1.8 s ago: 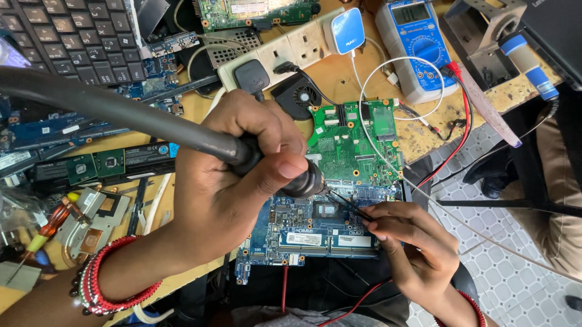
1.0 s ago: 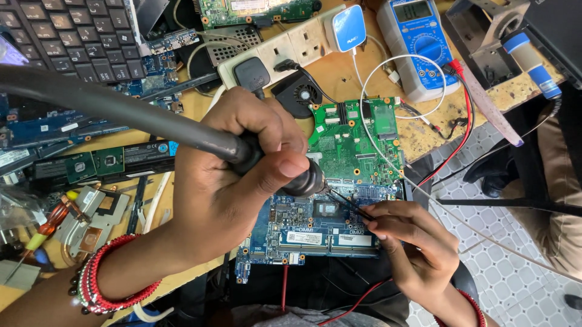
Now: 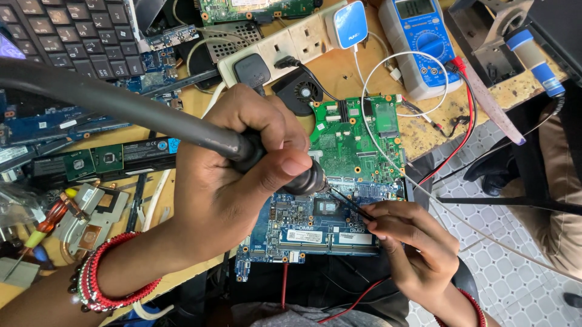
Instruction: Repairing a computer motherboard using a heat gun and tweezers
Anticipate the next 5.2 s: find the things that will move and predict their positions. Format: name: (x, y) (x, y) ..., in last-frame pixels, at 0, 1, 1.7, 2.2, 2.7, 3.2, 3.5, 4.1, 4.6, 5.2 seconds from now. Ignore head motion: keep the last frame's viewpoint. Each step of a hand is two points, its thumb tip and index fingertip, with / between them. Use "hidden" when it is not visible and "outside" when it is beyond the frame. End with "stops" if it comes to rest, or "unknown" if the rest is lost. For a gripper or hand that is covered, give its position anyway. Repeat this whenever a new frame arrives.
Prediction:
black heat gun with hose: (251, 150) (252, 151) (252, 151) (254, 156) (249, 151) (256, 153) (257, 158) stops
black tweezers: (364, 213) (363, 214) (364, 215) (382, 208) (389, 187) (384, 193) (383, 199) stops
left hand: (298, 154)/(272, 156) (300, 155)/(273, 157) (298, 157)/(273, 157) (302, 159)/(272, 158) (300, 161)/(272, 157) (304, 163)/(276, 159) (306, 167)/(278, 162) stops
right hand: (383, 234)/(373, 231) (384, 234)/(373, 233) (386, 236)/(375, 235) (401, 220)/(403, 214) (400, 198)/(412, 192) (389, 205)/(401, 198) (382, 209)/(395, 205) (379, 209)/(389, 205) stops

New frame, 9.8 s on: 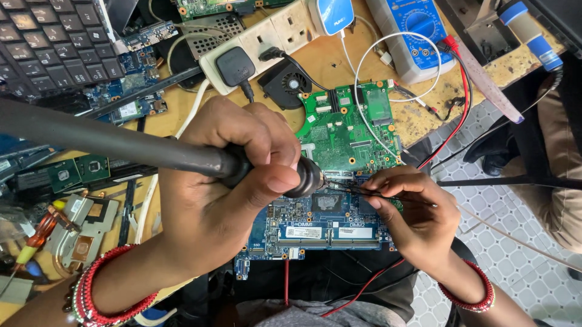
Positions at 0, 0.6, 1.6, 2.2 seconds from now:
black tweezers: (373, 193) (373, 193) (371, 190) (385, 196)
right hand: (371, 199)/(384, 196) (370, 199)/(383, 196) (374, 197)/(385, 196) (388, 201)/(397, 199)

